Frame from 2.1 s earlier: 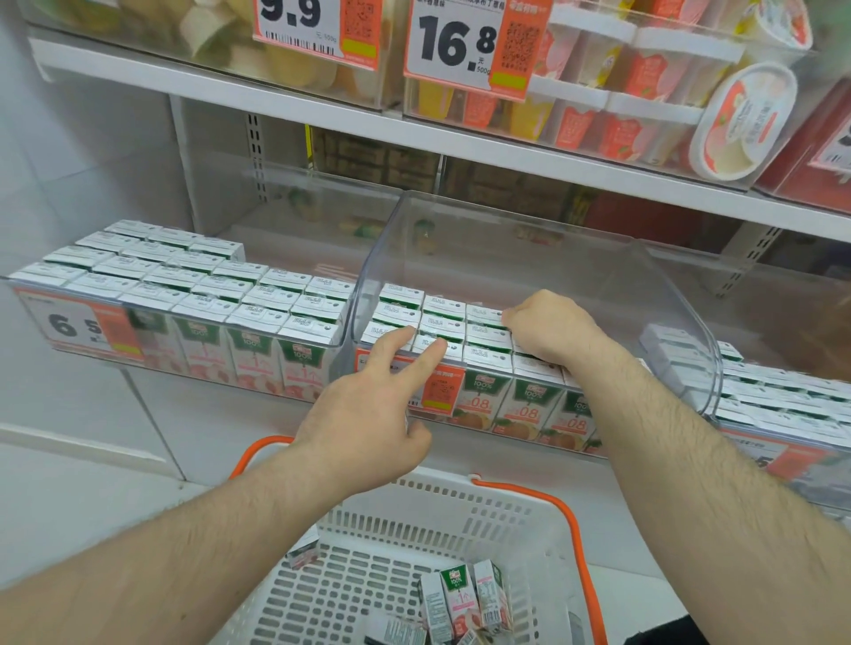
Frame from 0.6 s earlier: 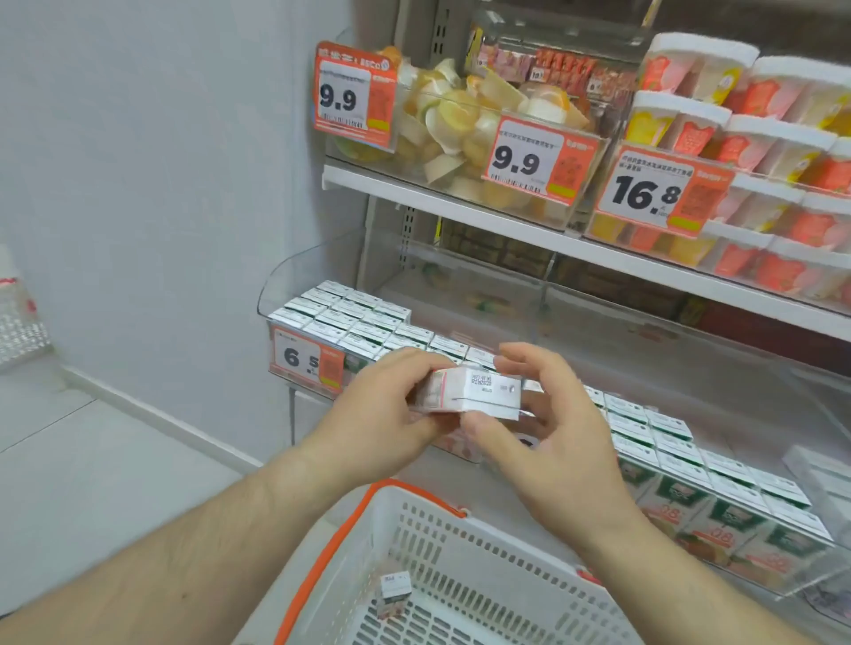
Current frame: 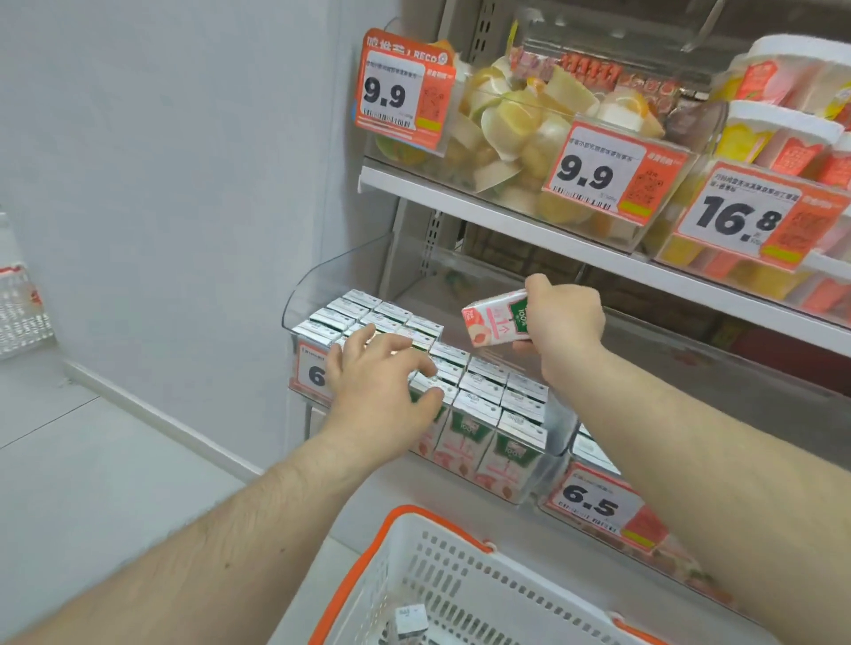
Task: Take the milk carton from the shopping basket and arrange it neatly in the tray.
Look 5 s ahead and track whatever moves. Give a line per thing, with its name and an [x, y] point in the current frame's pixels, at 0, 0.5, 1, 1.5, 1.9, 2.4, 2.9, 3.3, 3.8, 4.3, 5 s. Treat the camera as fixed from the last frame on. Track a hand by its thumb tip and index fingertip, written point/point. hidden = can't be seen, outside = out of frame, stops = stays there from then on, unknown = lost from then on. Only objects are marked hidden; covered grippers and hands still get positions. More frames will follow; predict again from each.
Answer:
peach drink carton: [499, 319] [459, 341] stops
peach drink carton: hidden hidden hidden hidden outside outside outside outside outside outside [642, 496]
peach drink carton: [408, 624] [408, 624] [408, 624] [408, 624] [408, 624] [408, 624] [408, 624] outside [498, 617] [564, 609] [518, 576]
left hand: [441, 381]/[439, 365] [460, 393]/[440, 393] [460, 393]/[439, 392] [462, 403]/[468, 399] [503, 556]/[507, 574] outside/[458, 635] outside/[438, 622] outside/[435, 611] [511, 577]/[508, 585] [597, 555]/[593, 589] [592, 528]/[614, 488]
right hand: [536, 278]/[522, 302] [440, 333]/[458, 339] [453, 341]/[456, 349] [499, 329]/[496, 339] [520, 531]/[545, 560] outside outside outside outside outside/[739, 630] [668, 546]/[707, 443]

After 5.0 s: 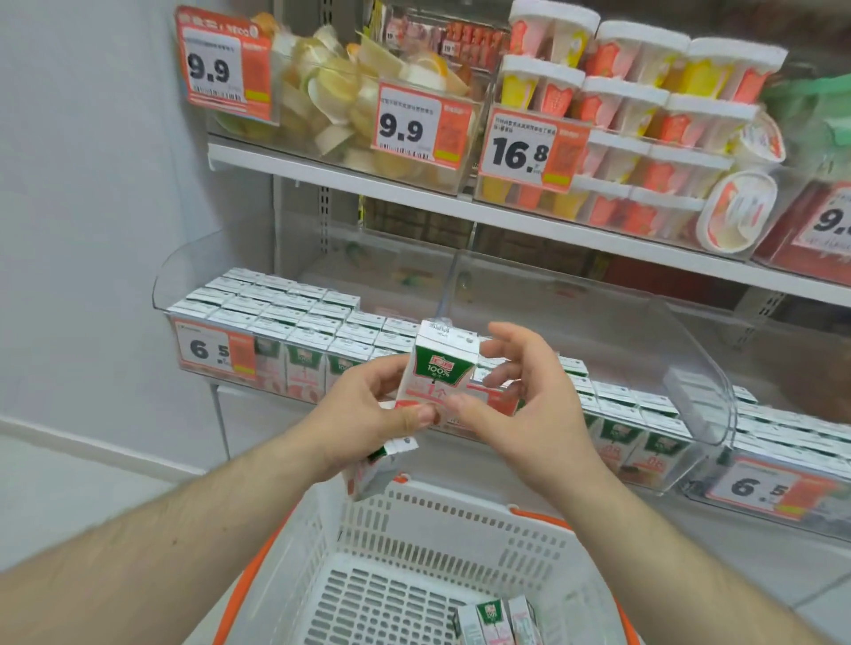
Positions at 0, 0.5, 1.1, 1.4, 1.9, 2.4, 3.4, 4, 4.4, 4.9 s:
peach drink carton: [439, 372] [403, 298] [376, 304] [369, 306] [368, 306] hidden hidden [376, 307] stops
peach drink carton: [378, 465] [310, 395] [318, 383] [319, 381] [321, 376] [301, 377] [343, 310] [405, 309] [409, 319] [410, 318]
left hand: [431, 416]/[440, 380] [343, 335]/[338, 297] [321, 337]/[320, 327] [333, 343]/[322, 338] [334, 334]/[325, 331] [271, 285]/[297, 294] [333, 331]/[331, 285] [341, 340]/[335, 305] [343, 341]/[338, 317] [342, 341]/[342, 317]
right hand: [449, 399]/[484, 325] [426, 258]/[420, 284] [368, 293]/[369, 302] [366, 303]/[368, 303] [373, 309]/[368, 315] [328, 282]/[313, 280] [325, 311]/[333, 287] [395, 280]/[397, 288] [390, 301]/[390, 312] unknown

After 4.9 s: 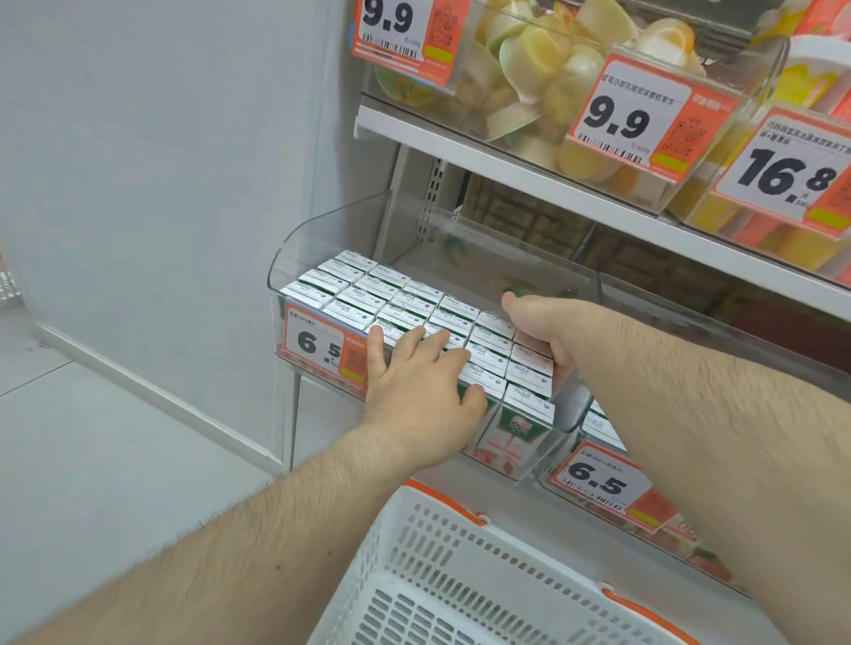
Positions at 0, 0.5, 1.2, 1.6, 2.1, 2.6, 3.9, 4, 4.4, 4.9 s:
peach drink carton: hidden hidden outside outside outside outside [739, 626] [717, 589] [669, 557] [606, 414]
peach drink carton: hidden hidden outside outside outside outside [559, 623] [525, 619] [514, 606] [458, 515]
left hand: [476, 371]/[472, 336] [479, 372]/[471, 336] [541, 544]/[558, 563] outside outside outside [613, 548]/[625, 564] [624, 582]/[637, 557] [633, 569]/[643, 505] [585, 447]/[574, 440]

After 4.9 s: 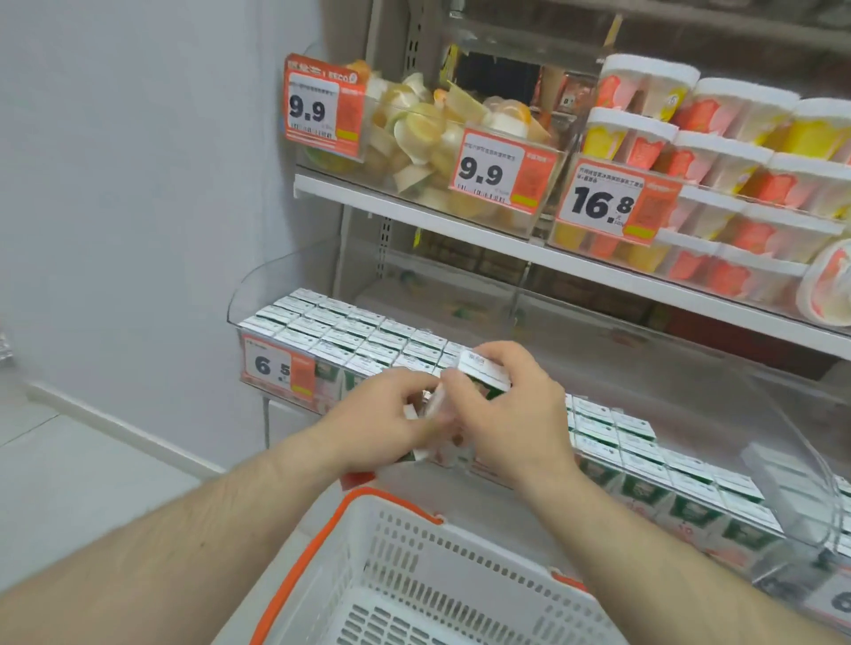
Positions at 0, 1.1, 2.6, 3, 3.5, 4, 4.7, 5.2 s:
peach drink carton: [465, 386] [320, 289] stops
peach drink carton: [362, 475] [293, 385] [319, 353] [352, 352] [339, 328] [331, 311] [359, 285] [345, 297]
left hand: [460, 415]/[457, 413] [289, 332]/[298, 330] [259, 274]/[304, 294] [331, 277]/[354, 313] [369, 347]/[337, 314] [346, 329]/[322, 317] [331, 342]/[291, 304] [334, 346]/[306, 309]
right hand: [450, 369]/[465, 353] [306, 281]/[326, 287] [332, 336]/[325, 306] [345, 399]/[347, 365] [364, 359]/[357, 313] [290, 317]/[330, 289] [349, 271]/[366, 276] [339, 298]/[337, 310]

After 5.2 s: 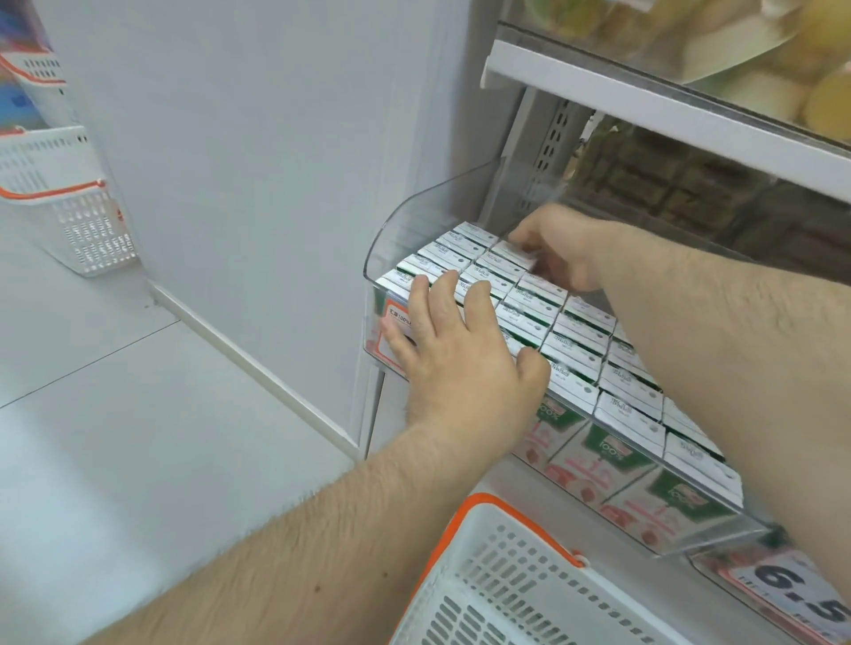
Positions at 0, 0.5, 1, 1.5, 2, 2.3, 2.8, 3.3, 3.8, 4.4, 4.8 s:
left hand: [517, 340]/[478, 272] [519, 342]/[484, 274] [550, 345]/[522, 284] [717, 542]/[726, 559] outside outside outside outside outside outside outside
right hand: [507, 254]/[497, 269] [515, 260]/[509, 277] [533, 244]/[568, 274] [775, 504]/[780, 538] outside outside outside outside outside outside outside

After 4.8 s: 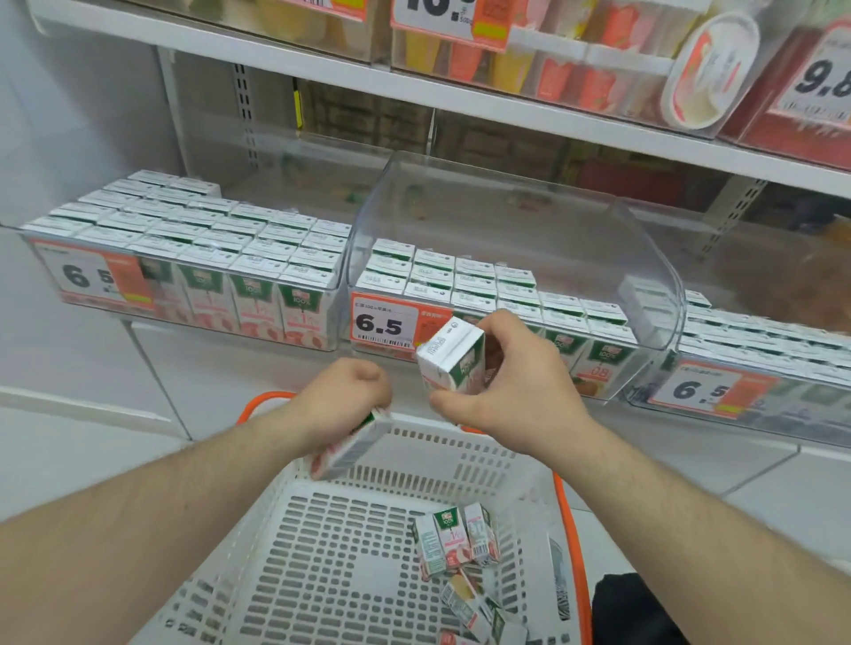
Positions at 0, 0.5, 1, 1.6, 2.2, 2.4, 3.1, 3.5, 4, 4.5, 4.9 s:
apple drink carton: [453, 359] [468, 321] [583, 253] [555, 286] [554, 286] [555, 286] [544, 281] [544, 281] [544, 281] hidden hidden
peach drink carton: [351, 446] hidden hidden [434, 360] [433, 359] [429, 357] [372, 396] [364, 352] [282, 277] [220, 164] [227, 187]
left hand: [390, 392]/[379, 405] [474, 350]/[440, 345] [454, 348]/[464, 291] [449, 357]/[462, 293] [449, 355]/[464, 291] [453, 351]/[465, 287] [347, 290]/[390, 332] [365, 395]/[374, 330] [296, 315]/[302, 275] [160, 209]/[163, 200] [180, 246]/[175, 213]
right hand: [428, 394]/[466, 350] [460, 300]/[472, 278] [571, 234]/[603, 228] [550, 218]/[551, 261] [518, 225]/[530, 258] [517, 225]/[532, 261] [372, 387]/[385, 364] [368, 384]/[379, 340] [262, 290]/[307, 225] [226, 111]/[241, 154] [212, 185]/[232, 189]

